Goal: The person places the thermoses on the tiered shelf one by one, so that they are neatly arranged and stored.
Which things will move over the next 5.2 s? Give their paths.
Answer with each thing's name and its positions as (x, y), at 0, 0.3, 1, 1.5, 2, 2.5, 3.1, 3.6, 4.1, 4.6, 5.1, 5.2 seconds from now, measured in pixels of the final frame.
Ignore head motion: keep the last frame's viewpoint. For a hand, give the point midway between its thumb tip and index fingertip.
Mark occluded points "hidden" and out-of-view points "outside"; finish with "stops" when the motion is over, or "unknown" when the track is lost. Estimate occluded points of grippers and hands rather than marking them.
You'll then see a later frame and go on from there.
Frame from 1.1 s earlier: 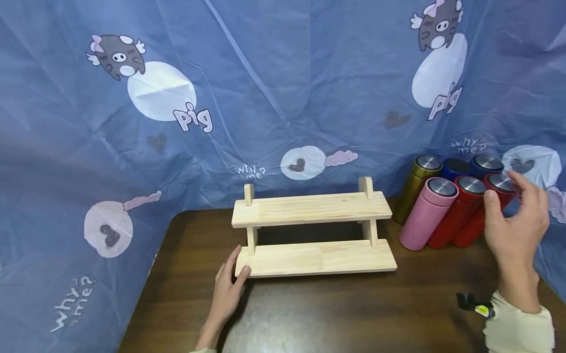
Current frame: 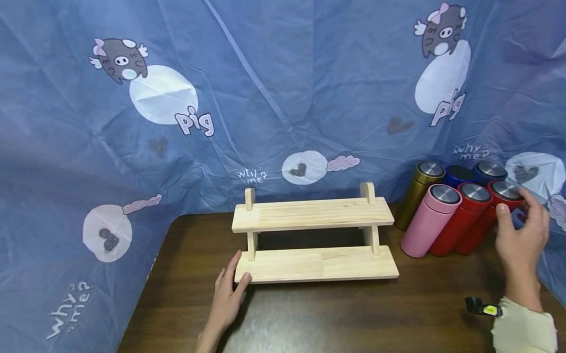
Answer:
red thermos: (486, 219) (486, 219) (484, 217) (486, 218) (501, 221) (516, 226) (495, 228) (462, 224) (438, 224) (402, 219) (364, 202) (357, 199)
right hand: (497, 196) (494, 198) (488, 200) (490, 201) (507, 200) (528, 201) (505, 200) (475, 198) (451, 199) (410, 195) (370, 177) (362, 174)

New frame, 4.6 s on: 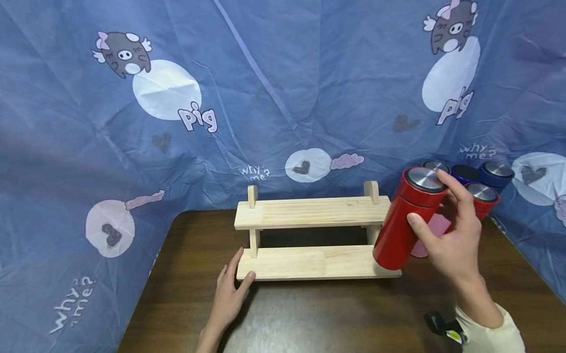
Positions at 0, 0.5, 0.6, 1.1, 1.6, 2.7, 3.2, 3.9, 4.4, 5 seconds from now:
red thermos: (407, 219) (369, 201) (362, 198) (327, 185) (298, 178) (271, 176) stops
right hand: (415, 195) (375, 176) (367, 172) (329, 159) (297, 152) (268, 152) (269, 151) (293, 170) (323, 189) (366, 198)

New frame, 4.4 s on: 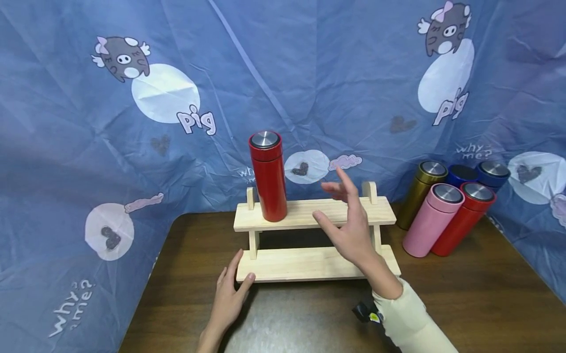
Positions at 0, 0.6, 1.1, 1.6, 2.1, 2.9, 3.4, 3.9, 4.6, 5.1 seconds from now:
right hand: (321, 190) (363, 199) (386, 201) (416, 197) (446, 190) (476, 186) (480, 188) (479, 192) (466, 194) (465, 195)

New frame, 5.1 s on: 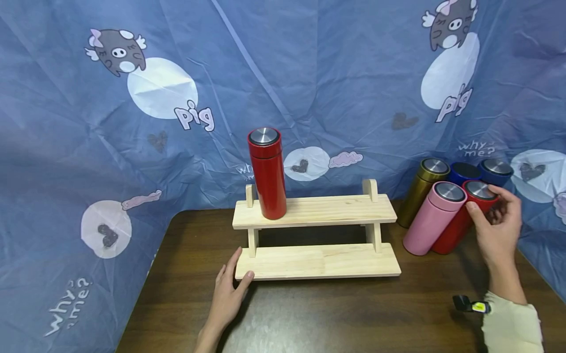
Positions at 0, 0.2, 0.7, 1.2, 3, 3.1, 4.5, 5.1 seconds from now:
red thermos: (461, 218) (460, 218) (462, 219) (469, 218) (484, 222) (476, 222) (415, 223) (393, 208)
right hand: (467, 193) (467, 193) (468, 192) (478, 190) (496, 191) (489, 191) (428, 189) (402, 172)

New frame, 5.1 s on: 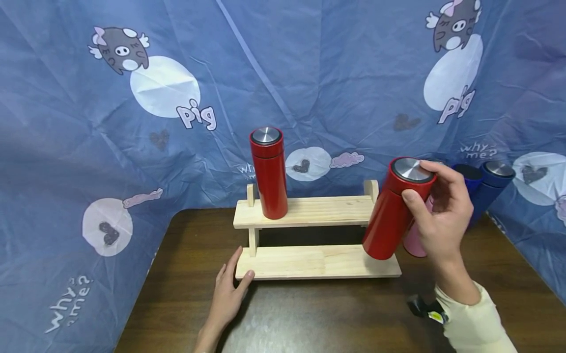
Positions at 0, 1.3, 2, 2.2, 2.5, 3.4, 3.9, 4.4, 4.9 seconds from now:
red thermos: (395, 209) (344, 182) (326, 175) (325, 174) stops
right hand: (404, 173) (347, 147) (326, 145) (327, 145) (325, 145) (320, 144) (334, 152) (347, 165) (365, 180)

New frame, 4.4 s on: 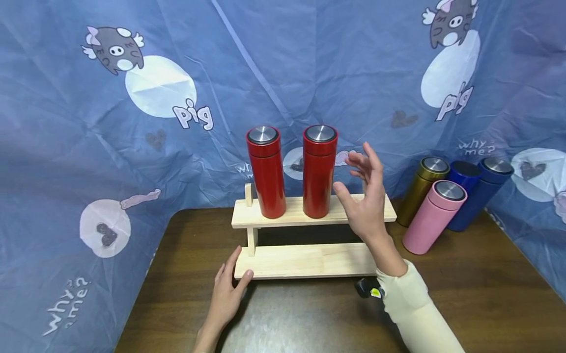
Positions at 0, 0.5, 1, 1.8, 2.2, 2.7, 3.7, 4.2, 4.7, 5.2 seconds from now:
right hand: (344, 163) (363, 178) (370, 193) (411, 193) (438, 187) (450, 183) (438, 190) (436, 192) (434, 193) (439, 191)

